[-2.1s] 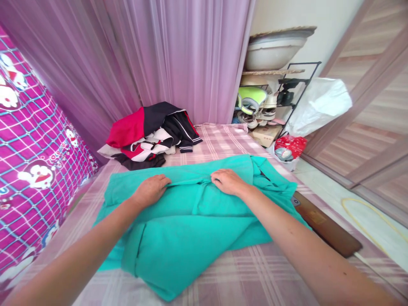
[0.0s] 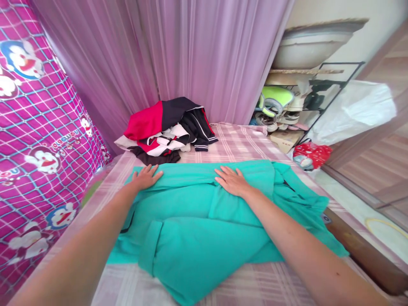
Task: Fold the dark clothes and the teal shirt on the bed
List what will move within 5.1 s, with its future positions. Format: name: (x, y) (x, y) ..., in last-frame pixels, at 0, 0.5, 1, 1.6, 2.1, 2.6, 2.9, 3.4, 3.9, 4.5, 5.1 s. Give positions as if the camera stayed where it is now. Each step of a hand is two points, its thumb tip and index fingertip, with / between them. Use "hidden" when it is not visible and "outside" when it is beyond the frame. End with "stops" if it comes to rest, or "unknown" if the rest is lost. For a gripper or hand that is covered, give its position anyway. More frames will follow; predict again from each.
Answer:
teal shirt: (210, 219) (214, 219) (213, 215) (211, 217) (213, 216) (209, 210) (210, 211) (208, 212) (206, 211) (215, 208) (217, 210)
right hand: (217, 175)/(216, 168) (218, 175)/(218, 168) (217, 190)/(214, 181) (267, 208)/(258, 203) (266, 190)/(263, 191) (242, 170)/(244, 172) (239, 165)/(237, 161) (210, 176)/(212, 168) (233, 164)/(235, 157) (221, 167)/(221, 158) (211, 184)/(212, 174)

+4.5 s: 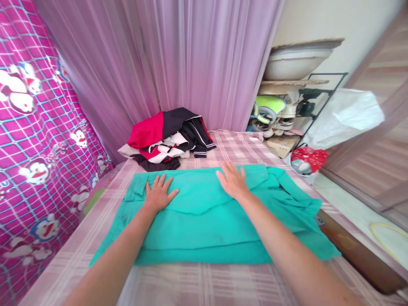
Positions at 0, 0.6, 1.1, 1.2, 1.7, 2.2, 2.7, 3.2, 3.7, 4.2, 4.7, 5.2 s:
teal shirt: (214, 212) (216, 214) (216, 212) (211, 213) (206, 213) (204, 214) (215, 209) (217, 210) (216, 211) (215, 209) (211, 209) (214, 212)
left hand: (177, 189)/(172, 177) (172, 178)/(166, 169) (165, 181)/(158, 171) (165, 181)/(158, 171) (166, 180)/(159, 171) (166, 180)/(160, 170) (214, 195)/(209, 185) (178, 204)/(173, 191) (179, 205)/(173, 191) (178, 205)/(173, 191) (177, 206)/(172, 192) (175, 209)/(172, 195)
right hand: (219, 172)/(219, 163) (210, 188)/(210, 179) (191, 181)/(193, 173) (190, 181)/(193, 173) (246, 173)/(250, 168) (232, 190)/(233, 181) (238, 191)/(238, 181) (238, 190)/(239, 181) (202, 205)/(203, 192) (214, 205)/(215, 193) (221, 214)/(221, 200) (221, 214)/(222, 200)

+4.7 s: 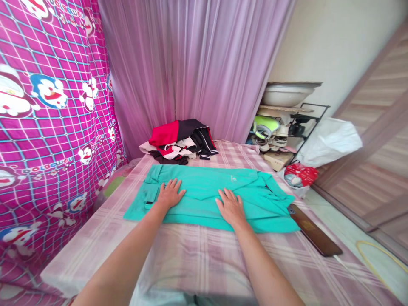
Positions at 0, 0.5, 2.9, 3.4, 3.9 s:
teal shirt: (210, 196) (212, 198) (201, 182) (197, 178) (193, 173)
right hand: (218, 199)/(219, 191) (218, 199)/(219, 191) (269, 159)/(269, 156) (228, 182)/(226, 177) (194, 196)/(189, 196)

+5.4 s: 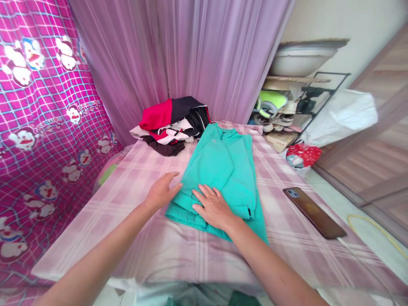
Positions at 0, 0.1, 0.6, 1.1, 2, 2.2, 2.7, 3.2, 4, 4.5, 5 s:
teal shirt: (220, 178) (221, 177) (220, 179) (223, 180) (222, 179) (222, 179) (228, 181) (228, 166) (228, 176) stops
left hand: (184, 186)/(182, 177) (192, 192)/(193, 180) (196, 198)/(198, 187) (177, 189)/(182, 190) (172, 201)/(184, 192) (170, 203)/(183, 198) (165, 196)/(179, 189) (200, 147)/(199, 153) (193, 180)/(191, 174) (209, 173)/(209, 162) (214, 179)/(214, 168)
right hand: (193, 205)/(192, 192) (197, 202)/(195, 190) (228, 197)/(224, 186) (259, 203)/(245, 201) (262, 220)/(247, 214) (262, 219)/(247, 213) unknown

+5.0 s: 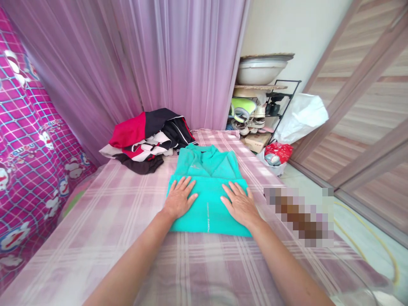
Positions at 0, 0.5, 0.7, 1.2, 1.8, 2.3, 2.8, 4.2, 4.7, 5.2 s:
teal shirt: (208, 189) (207, 190) (206, 188) (199, 198) (200, 197) (202, 200) (203, 202) (198, 194) stops
left hand: (195, 194)/(195, 182) (181, 190)/(173, 176) (182, 190)/(172, 176) (172, 201)/(160, 186) (197, 203)/(194, 189) (196, 204)/(194, 189) (197, 206)/(194, 190) (145, 145)/(140, 124) (154, 151)/(156, 136) (151, 151)/(154, 137)
right hand: (222, 197)/(222, 186) (234, 191)/(240, 184) (234, 190)/(240, 183) (228, 195)/(229, 188) (210, 197)/(207, 187) (213, 192)/(209, 185) (213, 193)/(209, 186) (213, 198)/(208, 188) unknown

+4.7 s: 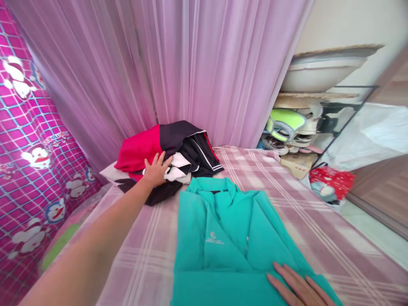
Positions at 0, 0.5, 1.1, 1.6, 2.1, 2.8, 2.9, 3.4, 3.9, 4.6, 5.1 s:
teal shirt: (229, 251) (229, 251) (228, 287) (235, 272) (222, 298) (228, 304) (226, 302) (211, 275) (208, 269) (204, 275) (203, 276)
left hand: (168, 178)/(171, 158) (163, 179)/(168, 159) (185, 244)/(182, 226) (182, 302)/(174, 275) outside/(157, 264) (222, 296)/(205, 261) (222, 294)/(206, 261) (185, 248)/(186, 237) (174, 200)/(171, 196) (186, 209)/(186, 200) (197, 207)/(194, 192)

